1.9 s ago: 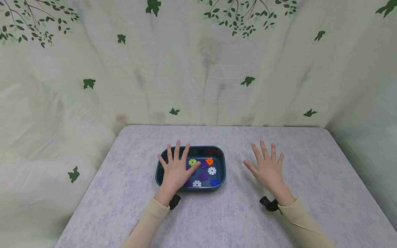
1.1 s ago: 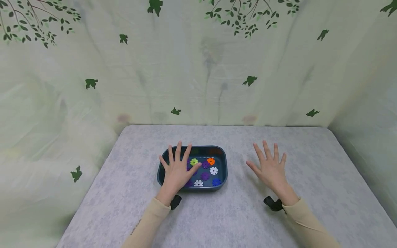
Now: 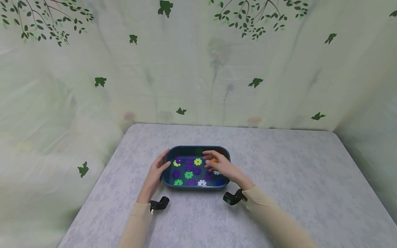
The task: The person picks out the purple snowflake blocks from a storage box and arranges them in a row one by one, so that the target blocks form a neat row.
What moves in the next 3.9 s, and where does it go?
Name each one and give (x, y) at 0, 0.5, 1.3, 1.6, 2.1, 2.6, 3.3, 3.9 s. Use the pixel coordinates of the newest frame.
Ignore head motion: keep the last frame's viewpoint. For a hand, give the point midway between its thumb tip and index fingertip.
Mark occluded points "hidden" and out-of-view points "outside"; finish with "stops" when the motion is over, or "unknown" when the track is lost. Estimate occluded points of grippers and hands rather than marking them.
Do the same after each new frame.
purple snowflake block: (197, 171) (196, 170) (201, 167) (222, 159) (238, 167) stops
right hand: (199, 157) (188, 167) (196, 163) (216, 156) (234, 164) (226, 155) (184, 176) (185, 184)

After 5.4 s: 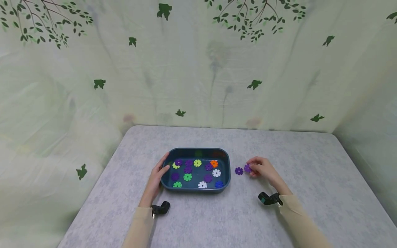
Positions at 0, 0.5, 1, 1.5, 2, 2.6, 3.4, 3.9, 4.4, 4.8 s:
purple snowflake block: (208, 178) (208, 178) (208, 178) (208, 178) (207, 178) (210, 168) (260, 172) stops
right hand: (242, 164) (240, 162) (206, 162) (197, 172) (199, 178) (205, 163) (255, 167) (242, 160) (205, 159) (199, 162)

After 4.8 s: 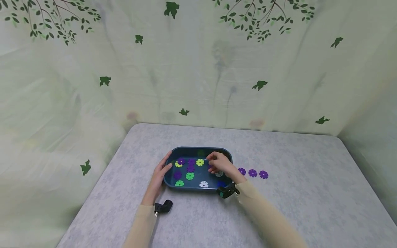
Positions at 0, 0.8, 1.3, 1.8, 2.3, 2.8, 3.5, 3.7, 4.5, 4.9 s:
purple snowflake block: (211, 167) (209, 170) (225, 161) (265, 166) (276, 175) stops
right hand: (202, 161) (202, 166) (219, 156) (259, 162) (270, 171) (247, 156) (185, 167) (177, 169) (171, 172) (175, 172)

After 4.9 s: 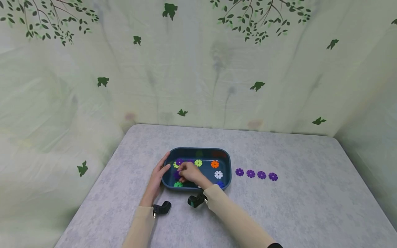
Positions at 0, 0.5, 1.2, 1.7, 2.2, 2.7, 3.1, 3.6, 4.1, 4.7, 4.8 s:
purple snowflake block: (177, 174) (198, 164) (254, 164) (285, 176) stops
purple snowflake block: (189, 170) (189, 170) (189, 170) (189, 170) (189, 170) (189, 170) (189, 170) (189, 170) (188, 171) (204, 164) (211, 162)
right hand: (173, 173) (194, 161) (249, 160) (280, 172) (272, 165) (222, 155) (189, 160) (182, 165) (182, 169) (198, 160) (205, 159)

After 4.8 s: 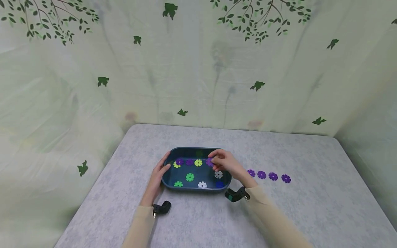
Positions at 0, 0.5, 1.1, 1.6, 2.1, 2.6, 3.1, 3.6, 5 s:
purple snowflake block: (210, 162) (261, 166) (297, 179) stops
purple snowflake block: (189, 163) (189, 163) (189, 163) (189, 163) (189, 163) (189, 163) (189, 163) (190, 164) (252, 152)
right hand: (205, 158) (255, 162) (291, 175) (289, 169) (238, 156) (192, 157) (182, 159) (182, 162) (245, 148)

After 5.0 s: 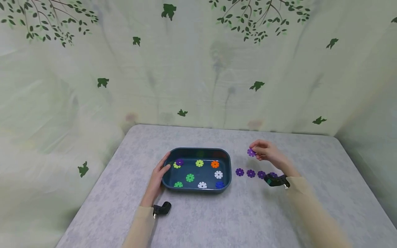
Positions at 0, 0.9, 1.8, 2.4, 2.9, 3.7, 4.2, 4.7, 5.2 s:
purple snowflake block: (251, 152) (312, 181) stops
purple snowflake block: (179, 162) (179, 162) (179, 162) (179, 162) (182, 162) (179, 162) (210, 150) (258, 153) (304, 170)
right hand: (245, 148) (309, 176) (221, 149) (177, 156) (173, 159) (177, 158) (207, 149) (254, 152) (301, 167)

